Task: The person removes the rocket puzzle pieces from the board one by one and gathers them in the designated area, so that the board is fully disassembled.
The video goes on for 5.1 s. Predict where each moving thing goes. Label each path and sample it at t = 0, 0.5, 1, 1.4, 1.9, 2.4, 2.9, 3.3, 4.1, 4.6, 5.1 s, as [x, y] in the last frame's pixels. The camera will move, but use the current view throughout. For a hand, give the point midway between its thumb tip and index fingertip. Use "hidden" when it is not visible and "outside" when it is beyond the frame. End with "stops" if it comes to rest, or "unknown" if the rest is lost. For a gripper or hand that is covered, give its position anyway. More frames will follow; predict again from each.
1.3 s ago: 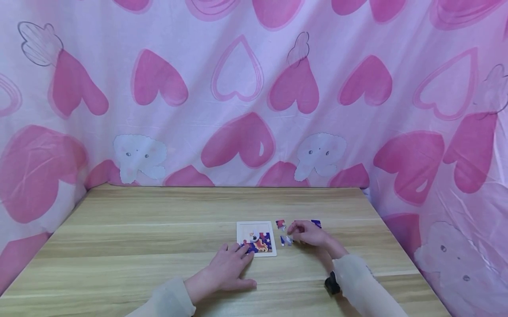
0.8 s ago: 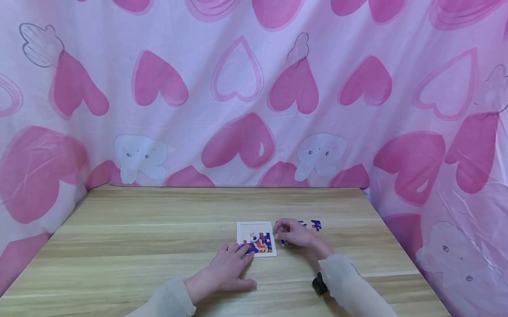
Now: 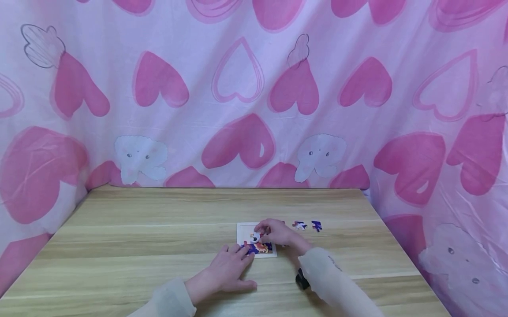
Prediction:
white puzzle piece with rocket window: [254, 239] [254, 239] [255, 238] [255, 237] [256, 237] [262, 235] [273, 235] [285, 237] [302, 241] stops
right hand: [257, 237] [257, 239] [258, 237] [259, 234] [259, 233] [264, 231] [276, 233] [289, 235] [306, 237] [309, 237] [312, 238]

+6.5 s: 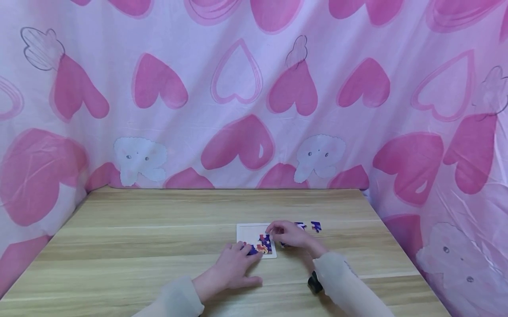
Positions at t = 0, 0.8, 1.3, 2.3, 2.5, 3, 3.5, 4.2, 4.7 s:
purple and red edge puzzle piece: [265, 239] [265, 238] [266, 237] [273, 237] [278, 238] [292, 239] [305, 236] [319, 240] [321, 241]
right hand: [270, 237] [265, 238] [267, 238] [275, 235] [280, 235] [294, 235] [309, 234] [324, 237] [324, 238]

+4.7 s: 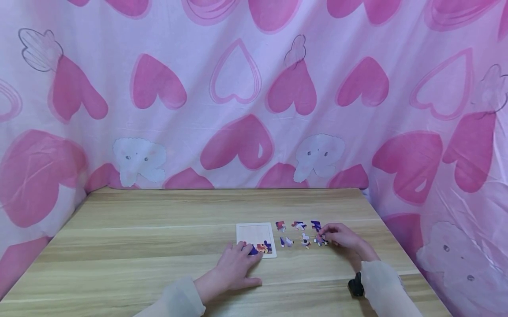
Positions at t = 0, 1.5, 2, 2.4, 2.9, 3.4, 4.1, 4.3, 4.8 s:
right hand: [324, 238] [296, 232] [278, 233] [262, 235] [248, 241] [245, 244] [246, 245] [247, 245] [248, 240]

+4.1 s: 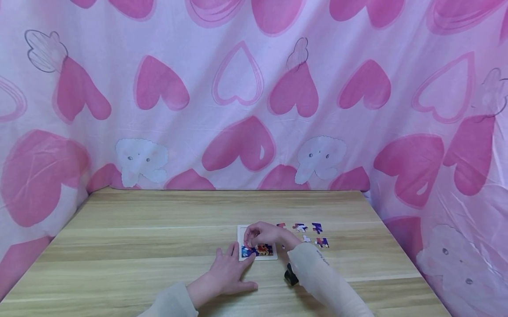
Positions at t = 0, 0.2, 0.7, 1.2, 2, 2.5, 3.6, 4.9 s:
blue and red corner puzzle piece: [246, 251] [246, 251] [247, 248] [261, 243] [282, 250] [290, 260] [292, 266] [292, 266]
right hand: [247, 246] [248, 246] [249, 242] [261, 238] [283, 244] [291, 254] [281, 250] [263, 250]

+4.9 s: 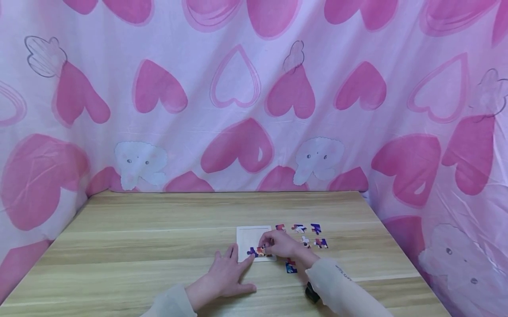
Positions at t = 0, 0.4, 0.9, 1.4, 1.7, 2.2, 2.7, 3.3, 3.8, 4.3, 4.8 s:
purple puzzle piece with orange flame: [255, 252] [255, 252] [255, 253] [254, 253] [254, 253] [254, 253] [257, 250] [267, 251] [280, 253] [295, 257] [307, 260]
right hand: [262, 251] [261, 252] [260, 255] [259, 257] [259, 257] [261, 255] [262, 250] [272, 251] [285, 254] [299, 256] [312, 258]

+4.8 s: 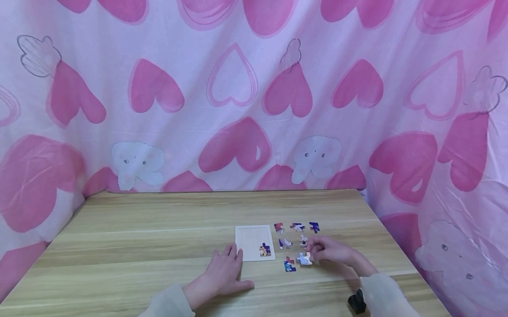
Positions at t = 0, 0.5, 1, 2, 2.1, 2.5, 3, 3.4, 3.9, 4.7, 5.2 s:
right hand: [311, 257] [314, 258] [313, 256] [281, 251] [277, 250] [268, 248] [264, 251] [263, 252] [264, 252] [265, 249] [274, 246]

